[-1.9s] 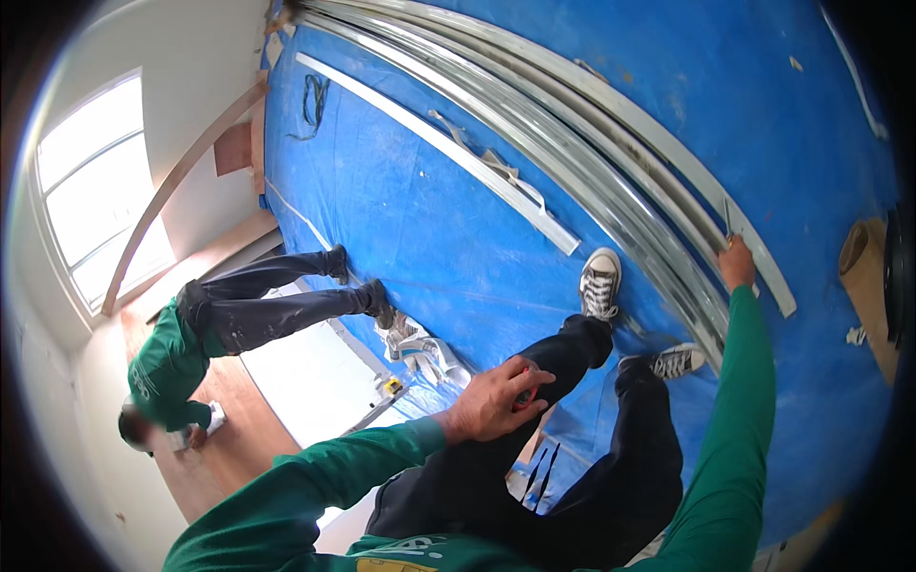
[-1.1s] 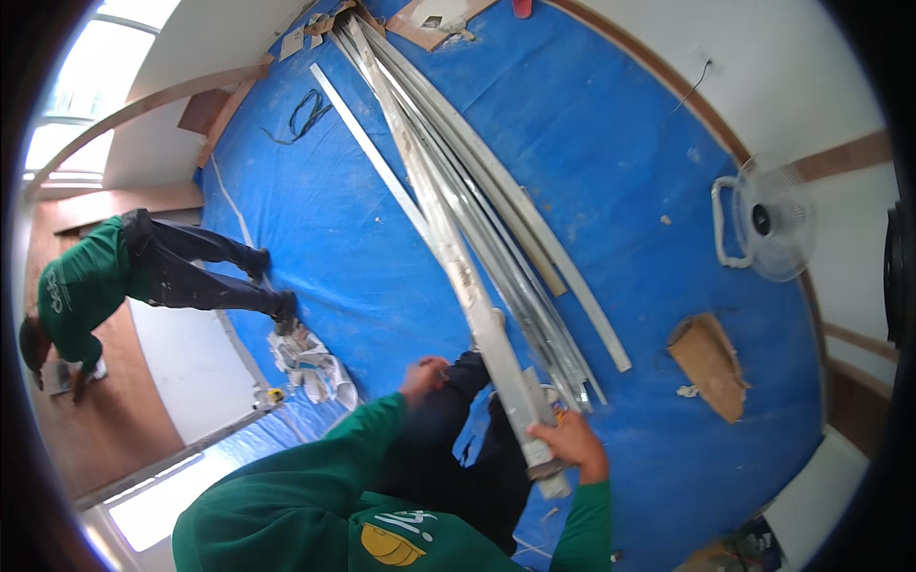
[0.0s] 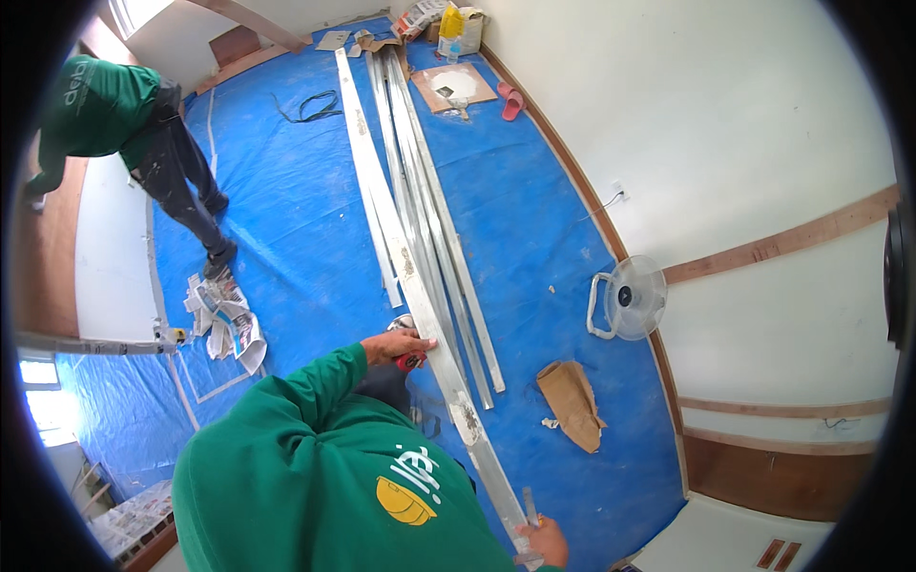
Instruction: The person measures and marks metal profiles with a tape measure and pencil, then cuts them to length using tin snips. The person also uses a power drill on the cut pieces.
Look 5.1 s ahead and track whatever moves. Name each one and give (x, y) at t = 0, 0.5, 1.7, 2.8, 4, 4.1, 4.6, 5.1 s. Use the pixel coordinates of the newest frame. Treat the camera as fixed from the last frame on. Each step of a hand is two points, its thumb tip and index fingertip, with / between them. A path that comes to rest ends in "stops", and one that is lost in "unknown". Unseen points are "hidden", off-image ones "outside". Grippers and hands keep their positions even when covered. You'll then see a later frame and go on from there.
red tape measure: (408, 360) (382, 390) (395, 362) (398, 367) hidden hidden hidden (360, 291)
metal try square: (531, 511) (517, 512) (487, 511) (522, 470) hidden hidden hidden hidden
stained whitish metal profile: (408, 272) (353, 336) (387, 308) (498, 345) (469, 293) stops
long shiny metal profile: (426, 243) (426, 243) (426, 243) (426, 243) (445, 369) (445, 370) (409, 337) (386, 320)
long shiny metal profile: (422, 246) (422, 246) (422, 246) (422, 246) (442, 370) (442, 371) (404, 337) (382, 321)
left hand: (434, 336)/(430, 349) (400, 365)/(397, 379) (418, 346)/(415, 354) (404, 378)/(406, 370) (396, 412)/(400, 414) (394, 411)/(399, 413) (382, 361)/(385, 356) (370, 272)/(376, 283)
right hand: (516, 525)/(525, 528) (508, 534)/(520, 529) (471, 525)/(486, 525) (512, 480)/(518, 477) (444, 399)/(452, 396) (444, 402)/(452, 399) (416, 447)/(420, 442) (408, 500)/(418, 497)

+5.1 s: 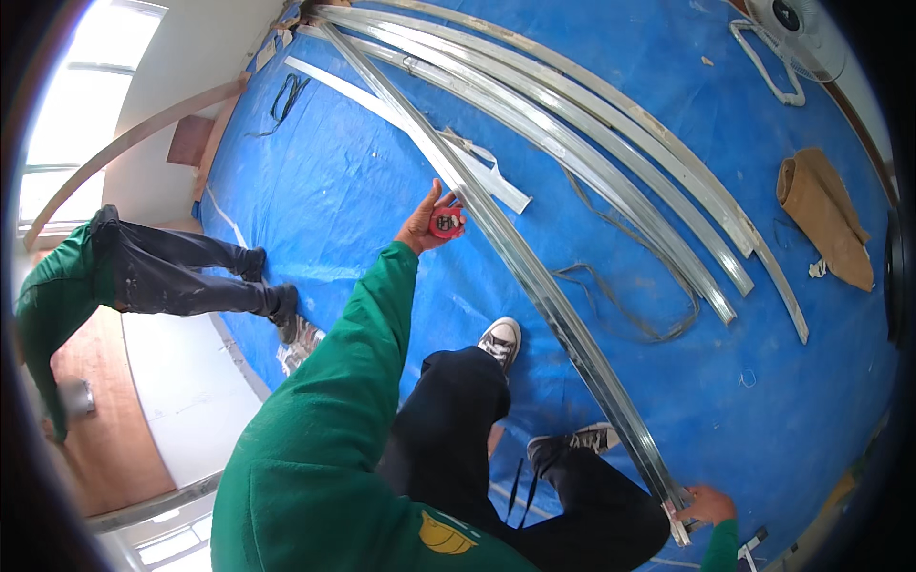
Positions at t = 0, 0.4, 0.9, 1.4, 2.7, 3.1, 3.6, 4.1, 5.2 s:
red tape measure: (447, 222) (502, 238) (449, 272) (453, 270) hidden hidden hidden (540, 269) (656, 459)
metal try square: hidden hidden hidden (717, 388) (570, 370) (546, 384) (570, 374) (575, 403) (575, 403)
long shiny metal profile: (501, 229) (521, 233) (449, 257) (436, 231) (553, 273) stops
long shiny metal profile: (495, 236) (507, 253) (431, 278) (419, 249) (422, 286) stops
left hand: (437, 181)/(466, 194) (505, 209)/(518, 214) (449, 241)/(458, 246) (456, 242)/(458, 251) (448, 263)/(455, 239) (492, 256)/(492, 238) (494, 250)/(492, 235) (558, 238)/(589, 224) (626, 459)/(636, 431)
right hand: (672, 520)/(685, 498) (692, 502)/(708, 483) (685, 458)/(694, 442) (707, 401)/(711, 402) (569, 382)/(579, 381) (548, 398)/(553, 394) (567, 387)/(576, 379) (639, 361)/(636, 329) (659, 445)/(667, 431)

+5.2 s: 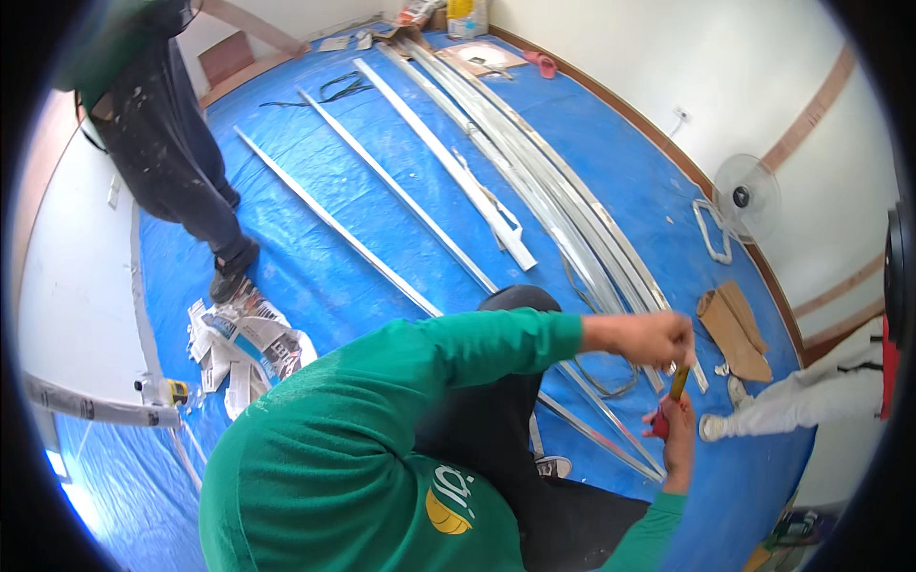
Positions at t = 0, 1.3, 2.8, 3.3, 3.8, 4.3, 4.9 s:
red tape measure: (661, 423) (612, 459) (594, 431) (548, 358) (504, 292) (480, 265) (485, 289)
long shiny metal profile: (461, 257) (461, 257) (458, 257) (451, 251) (442, 239) (436, 234) (449, 250)
left hand: (687, 354)/(679, 350) (409, 253)/(413, 254) (476, 260)/(476, 271) (480, 280)/(478, 281) (481, 277)/(478, 280) (480, 281)/(477, 281) (475, 281)/(473, 284)
right hand: (667, 404)/(664, 402) (600, 439)/(603, 455) (578, 414)/(579, 427) (537, 341)/(541, 355) (485, 273)/(493, 291) (463, 248)/(470, 262) (474, 269)/(479, 286)

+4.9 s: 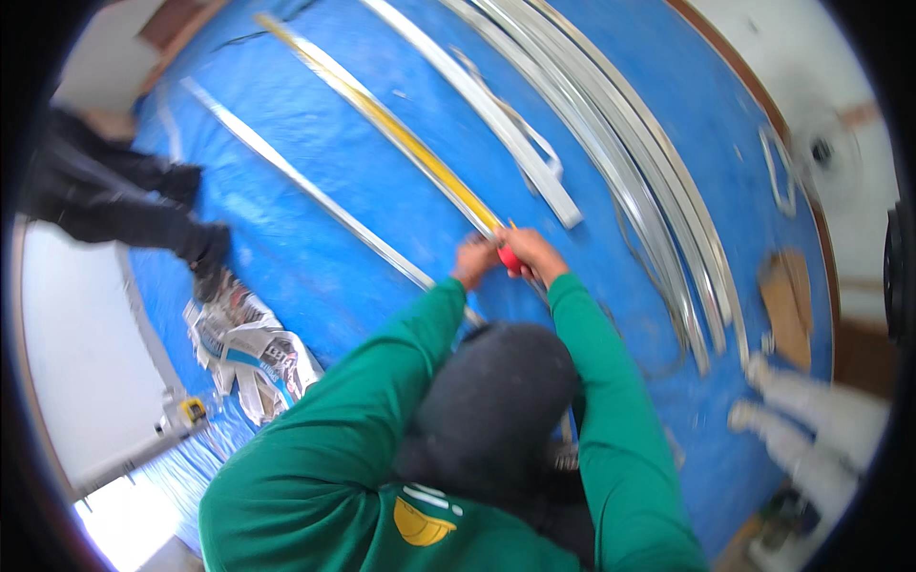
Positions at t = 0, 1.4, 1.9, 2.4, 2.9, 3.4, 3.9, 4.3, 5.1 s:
red tape measure: (511, 259) (629, 388) hidden hidden hidden (647, 420) hidden hidden hidden
long shiny metal profile: (461, 200) (546, 288) (557, 292) (572, 315) (599, 348) (586, 337) (577, 328) stops
long shiny metal profile: (408, 267) (408, 267) (408, 267) (408, 267) (637, 395) (613, 382) stops
yellow pencil: hidden (620, 368) (616, 357) (648, 397) (664, 408) (642, 389) (638, 391) (639, 396) (647, 408)
left hand: (498, 237)/(496, 237) (523, 272)/(515, 266) (613, 360)/(615, 349) (602, 357)/(609, 348) (602, 351)/(605, 341) (570, 322)/(576, 310) (615, 377)/(614, 359) (629, 401)/(633, 393) (636, 407)/(636, 401)
right hand: (495, 232)/(502, 253) (618, 365)/(621, 376) (614, 362)/(615, 372) (643, 396)/(643, 404) (659, 407)/(661, 414) (637, 392)/(636, 401) (634, 393)/(634, 401) (631, 399)/(633, 406) (641, 410)/(645, 413)

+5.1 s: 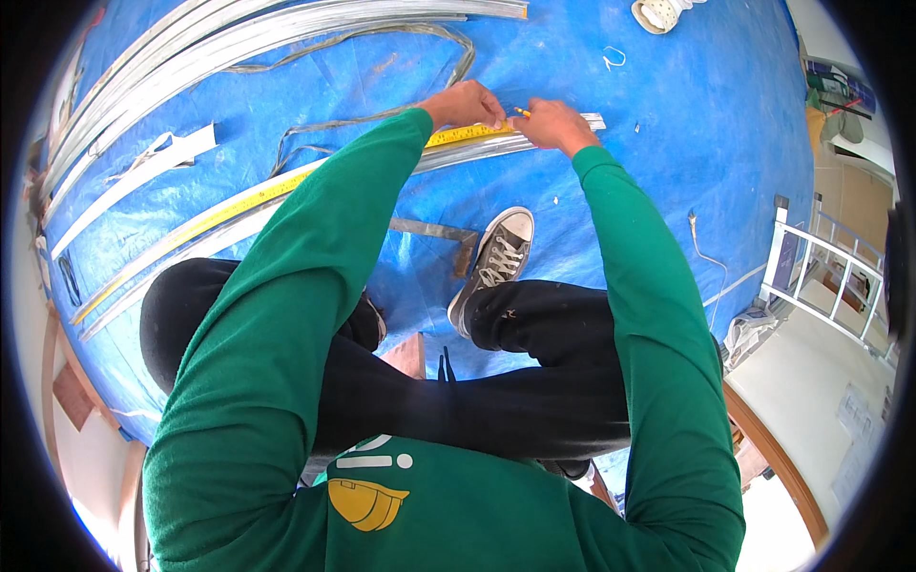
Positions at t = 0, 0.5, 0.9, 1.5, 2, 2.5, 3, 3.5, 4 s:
yellow pencil: (522, 112) (521, 109) (573, 94) (511, 146) (502, 149) (504, 146) (502, 144) (503, 144) (494, 139)
right hand: (512, 123)/(534, 116) (509, 116)/(536, 114) (550, 78)/(564, 101) (493, 140)/(494, 136) (488, 146)/(491, 137) (487, 143)/(490, 136) stops

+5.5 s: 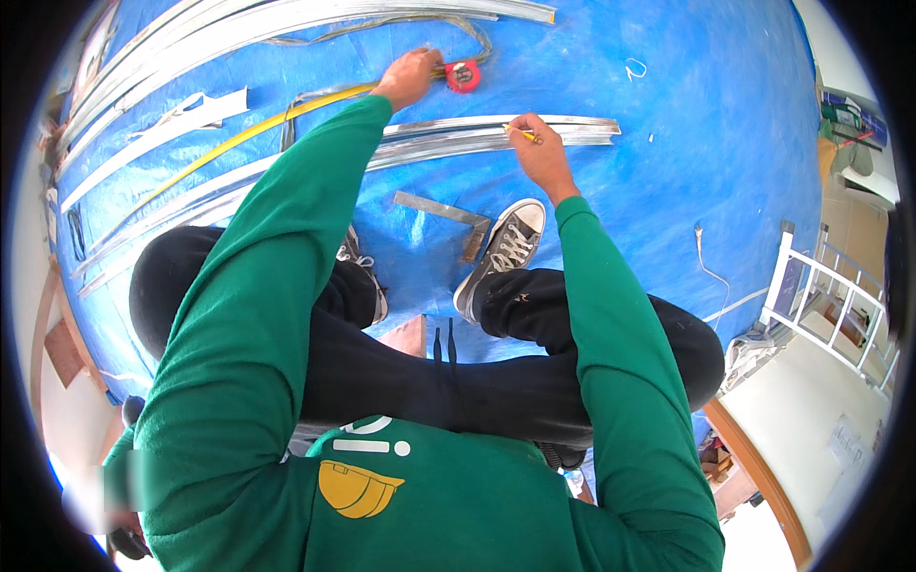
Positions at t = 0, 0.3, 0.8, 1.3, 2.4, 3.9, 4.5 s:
red tape measure: (462, 76) (438, 86) (422, 103) (419, 96) stops
metal try square: (452, 213) (452, 213) (452, 213) (452, 213) (452, 213) (459, 159) hidden
long shiny metal profile: (265, 166) (265, 166) (265, 166) (333, 120) (150, 73) (136, 23) (137, 37)
long shiny metal profile: (375, 160) (375, 160) (375, 160) (375, 160) (223, 160) (224, 90) (220, 140)
yellow pencil: (525, 134) (525, 133) (525, 135) hidden (664, 122) (502, 183) hidden
long gray strap: (484, 50) (484, 50) (484, 50) (425, 81) (392, 132) stops
left hand: (427, 70)/(437, 63) (381, 92)/(387, 90) (419, 114)/(419, 101) (430, 108)/(417, 92) (316, 22)/outside unknown
right hand: (511, 131)/(513, 130) (511, 128)/(513, 128) (512, 130)/(514, 127) (564, 122)/(546, 131) (640, 24)/outside (473, 183)/(481, 188) outside

